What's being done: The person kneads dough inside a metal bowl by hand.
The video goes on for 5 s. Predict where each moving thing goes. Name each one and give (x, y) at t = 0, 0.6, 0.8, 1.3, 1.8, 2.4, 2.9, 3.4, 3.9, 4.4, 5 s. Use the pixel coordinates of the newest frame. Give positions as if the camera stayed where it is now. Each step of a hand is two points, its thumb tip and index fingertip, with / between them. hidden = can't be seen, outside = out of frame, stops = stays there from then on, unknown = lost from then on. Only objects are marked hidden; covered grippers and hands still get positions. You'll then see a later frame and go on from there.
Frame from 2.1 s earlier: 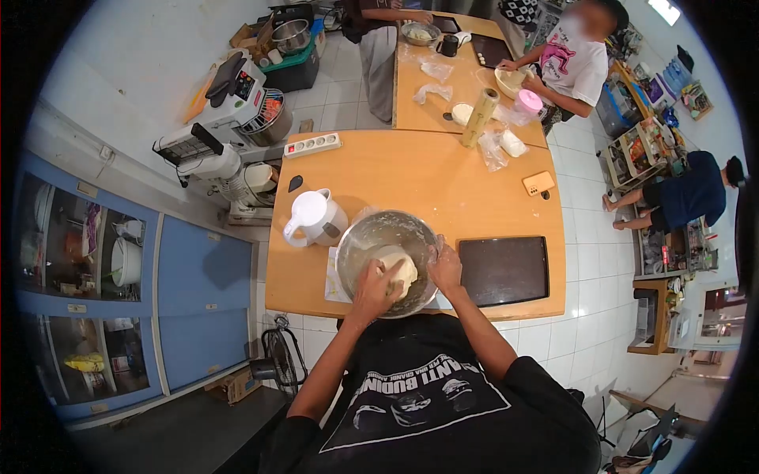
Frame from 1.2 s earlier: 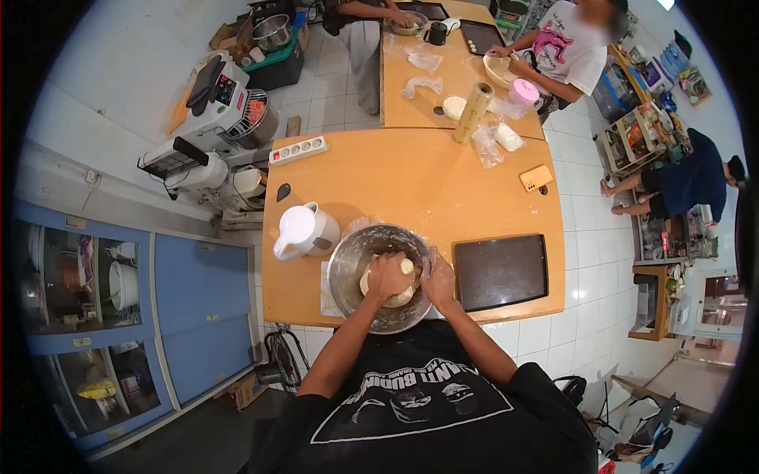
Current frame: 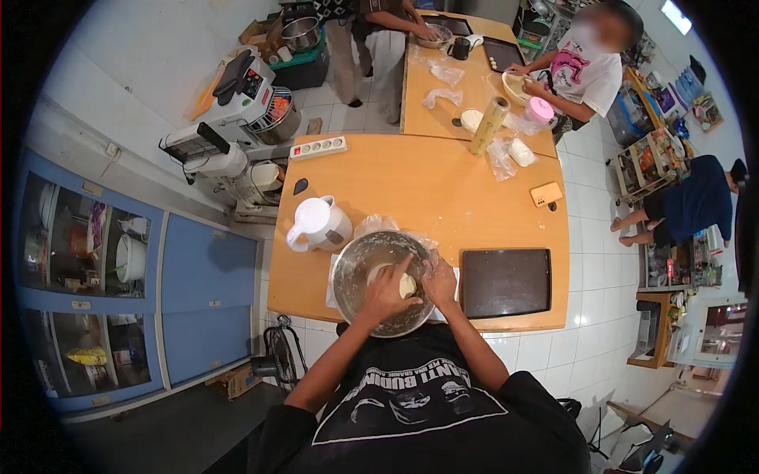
left hand: (420, 298)/(409, 261) (413, 269)/(400, 259) (404, 276)/(392, 270) (404, 296)/(392, 263) (412, 271)/(403, 250) (416, 276)/(400, 243) (412, 303)/(402, 269) (414, 274)/(408, 252) (384, 271)/(380, 247) (380, 282)/(374, 266) (375, 271)/(368, 252)
right hand: (425, 263)/(431, 257) (426, 262)/(433, 253) (428, 262)/(435, 251) (426, 262)/(432, 252) (427, 264)/(433, 258) (429, 264)/(433, 248) (432, 266)/(439, 249) (433, 263)/(439, 252) (389, 273)/(391, 252) (377, 257)/(386, 251) (373, 266)/(381, 258)

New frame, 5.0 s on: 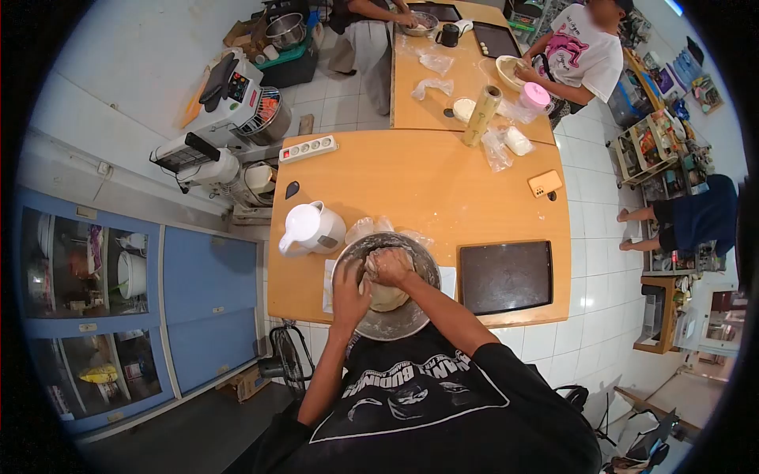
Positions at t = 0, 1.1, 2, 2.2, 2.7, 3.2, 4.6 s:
left hand: (368, 279)/(359, 260) (341, 282)/(341, 274) (342, 282)/(341, 274) (342, 281)/(342, 274) (343, 285)/(340, 276) (342, 281)/(340, 273) (347, 270)/(348, 255)
right hand: (368, 271)/(375, 261) (368, 310)/(366, 282) (361, 282)/(367, 266) (356, 295)/(359, 275) (367, 296)/(361, 277) (364, 284)/(372, 281) (360, 283)/(369, 272)

